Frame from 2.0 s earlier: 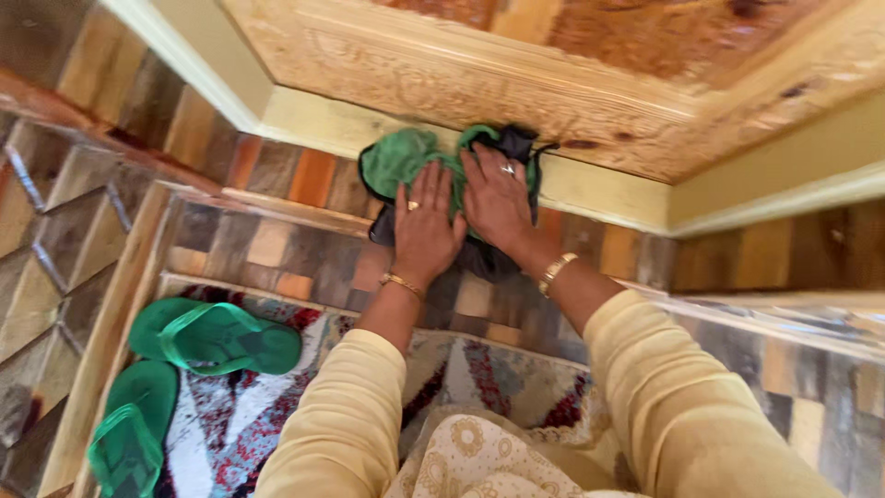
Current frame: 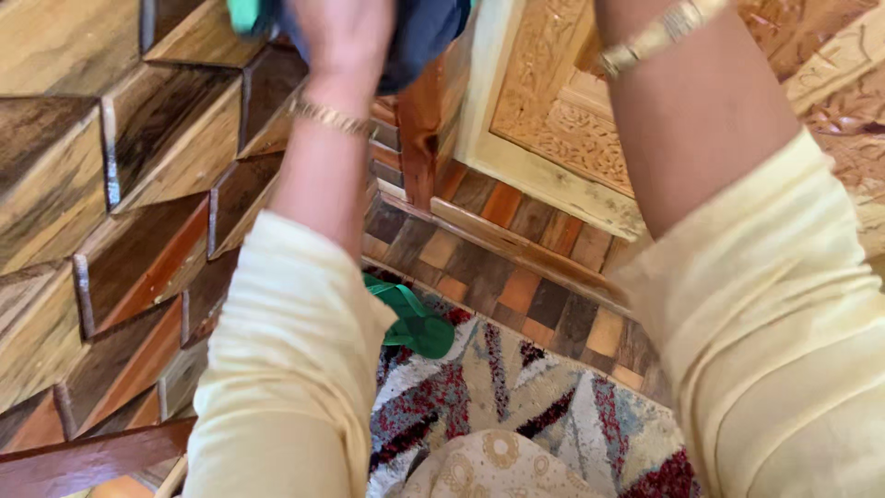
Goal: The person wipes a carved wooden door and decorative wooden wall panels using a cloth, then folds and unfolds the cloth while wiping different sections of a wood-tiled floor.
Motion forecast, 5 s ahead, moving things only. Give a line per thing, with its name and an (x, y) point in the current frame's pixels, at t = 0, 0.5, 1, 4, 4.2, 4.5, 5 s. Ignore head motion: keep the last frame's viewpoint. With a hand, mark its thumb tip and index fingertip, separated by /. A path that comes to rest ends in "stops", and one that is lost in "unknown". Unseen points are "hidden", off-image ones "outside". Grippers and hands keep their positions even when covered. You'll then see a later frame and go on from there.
green and dark grey cleaning cloth: (394, 35) (409, 101) (427, 189) hidden (353, 238) (144, 221) hidden
green flip-flop: (408, 318) (408, 318) (408, 318) (406, 406) (411, 416) stops
green flip-flop: (294, 378) (294, 378) (294, 378) (463, 454) (436, 450) stops
right hand: (487, 37)/outside (409, 85)/(489, 39) (420, 193)/(458, 167) unknown

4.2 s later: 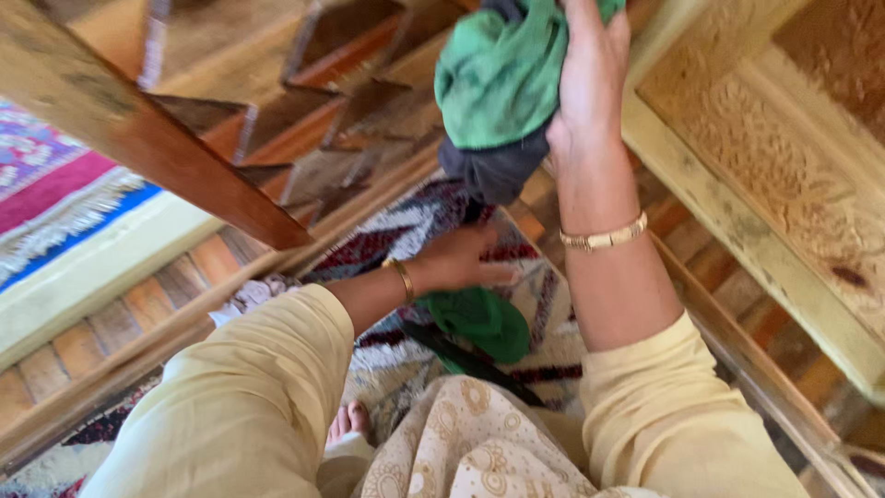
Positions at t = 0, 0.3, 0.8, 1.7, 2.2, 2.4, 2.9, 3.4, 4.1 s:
green and dark grey cleaning cloth: (503, 97) outside outside outside outside (372, 165) outside outside (438, 174)
left hand: (505, 284)/(494, 252) (340, 21)/(317, 15) outside (156, 77)/(120, 4) (342, 50)/outside (366, 200)/(392, 173) outside (496, 24)/outside (418, 205)/(426, 177)
right hand: outside outside outside outside outside (393, 160)/(422, 139) outside unknown

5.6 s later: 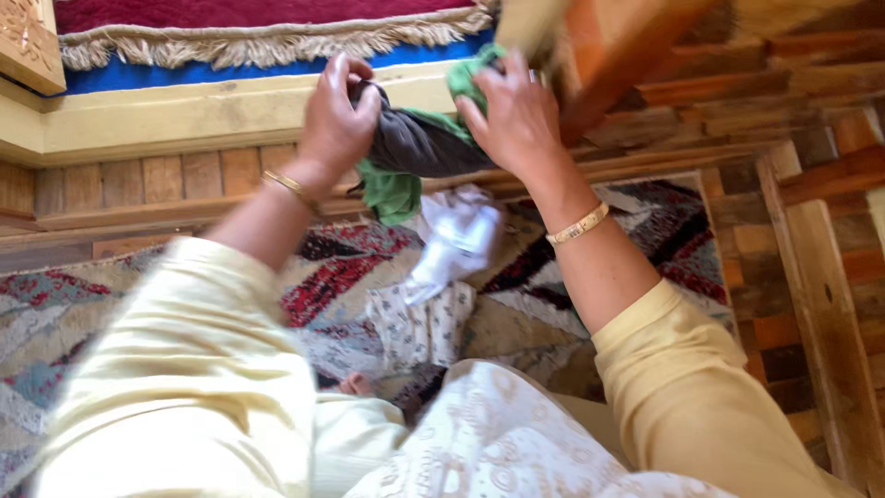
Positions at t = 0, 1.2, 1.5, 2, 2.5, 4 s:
green and dark grey cleaning cloth: (419, 138) (358, 97) (377, 111) (266, 130) (356, 127) (274, 136)
left hand: (381, 97)/(368, 75) (314, 105)/(285, 47) (362, 170)/(358, 126) (286, 177)/(262, 155) (292, 174)/(296, 153) (268, 184)/(268, 178)
right hand: (460, 108)/(477, 85) (419, 72)/(436, 45) (395, 96)/(415, 70) (279, 114)/(281, 82) (400, 116)/(410, 80) (292, 134)/(259, 109)

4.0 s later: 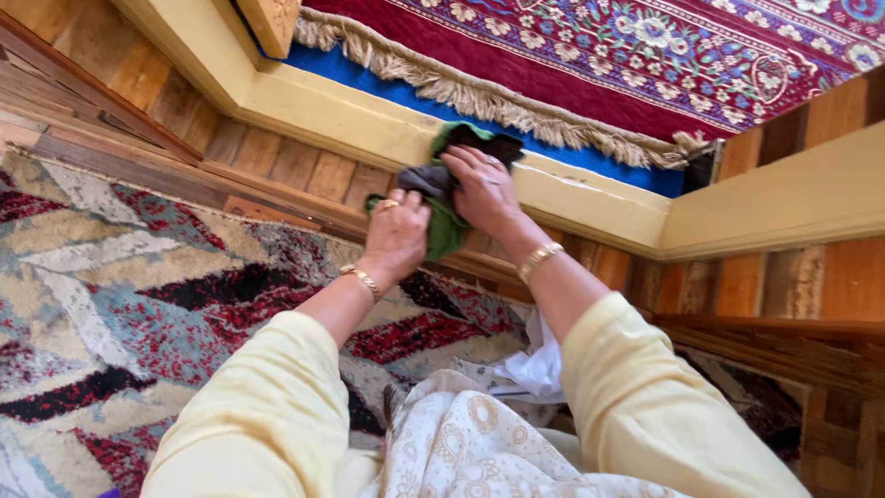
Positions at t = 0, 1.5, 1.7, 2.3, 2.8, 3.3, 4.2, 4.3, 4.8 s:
green and dark grey cleaning cloth: (445, 184) (353, 220) (313, 203) (254, 192) (261, 193) (395, 264) (568, 406) (575, 442) (532, 307)
chevron patterned rug: (221, 297) (221, 297) (221, 297) (221, 297) (221, 297) (221, 297) (221, 297) (221, 297) (365, 358)
crumpled white cloth: (536, 362) (536, 362) (536, 362) (536, 362) (536, 362) (536, 362) (598, 351) (601, 371) (634, 485)
left hand: (419, 225)/(420, 219) (317, 271)/(316, 252) (287, 263)/(284, 244) (237, 248)/(228, 229) (261, 252)/(255, 233) (364, 279)/(360, 268) (413, 301)/(418, 263) (412, 301)/(418, 260) (436, 287)/(428, 264)
right hand: (460, 188)/(444, 154) (363, 205)/(366, 163) (310, 190)/(303, 145) (243, 170)/(228, 128) (272, 201)/(233, 174) (411, 268)/(395, 228) (559, 400)/(573, 375) (561, 437)/(570, 412) (531, 344)/(533, 308)

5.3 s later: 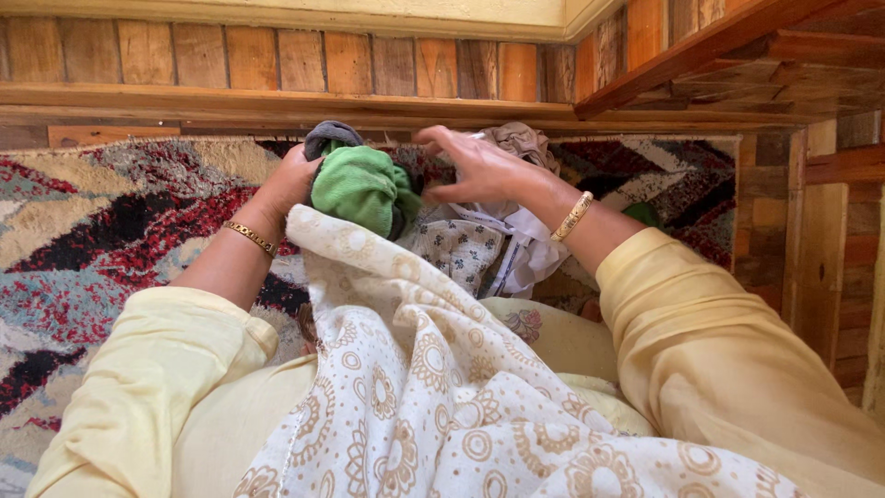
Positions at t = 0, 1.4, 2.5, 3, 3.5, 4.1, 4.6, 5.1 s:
green and dark grey cleaning cloth: (359, 183) (548, 64) (542, 172) (410, 175) (469, 160) (182, 156) (114, 163) (40, 166)
chevron patterned rug: (180, 228) (299, 262) (240, 276) (251, 279) (113, 294) (65, 320) (25, 406) (8, 423)
left hand: (341, 151)/(350, 150) (376, 198)/(389, 194) (364, 274)/(390, 261) (363, 281)/(390, 268) (302, 239)/(298, 222) (187, 228)/(150, 225) (106, 230)/(79, 243) (38, 248)/outside
right hand: (437, 213)/(420, 146) (562, 86)/(555, 35) (528, 159)/(581, 136) (424, 183)/(426, 132) (465, 148)/(507, 130) (198, 144)/(254, 122) (197, 174)/(129, 127) (84, 148)/(15, 130)

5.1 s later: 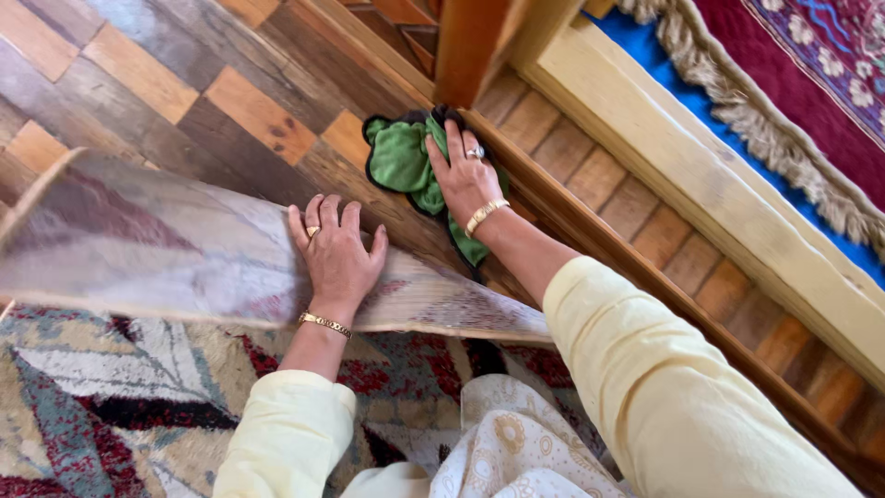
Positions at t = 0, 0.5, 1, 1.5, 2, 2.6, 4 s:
green and dark grey cleaning cloth: (418, 166) (377, 121) (252, 30) outside (238, 14) outside (641, 324)
chevron patterned rug: (235, 332) (193, 324) (141, 292) (133, 301) (128, 293) (129, 304) (483, 373)
left hand: (381, 231)/(355, 208) (295, 172)/(250, 154) (290, 164)/(244, 144) (293, 164)/(249, 148) (294, 165)/(252, 146) (294, 165)/(250, 148) (566, 319)/(540, 288)
right hand: (454, 176)/(430, 136) (414, 158)/(404, 103) (306, 48)/(260, 4) outside (289, 25)/outside outside (687, 385)/(676, 348)

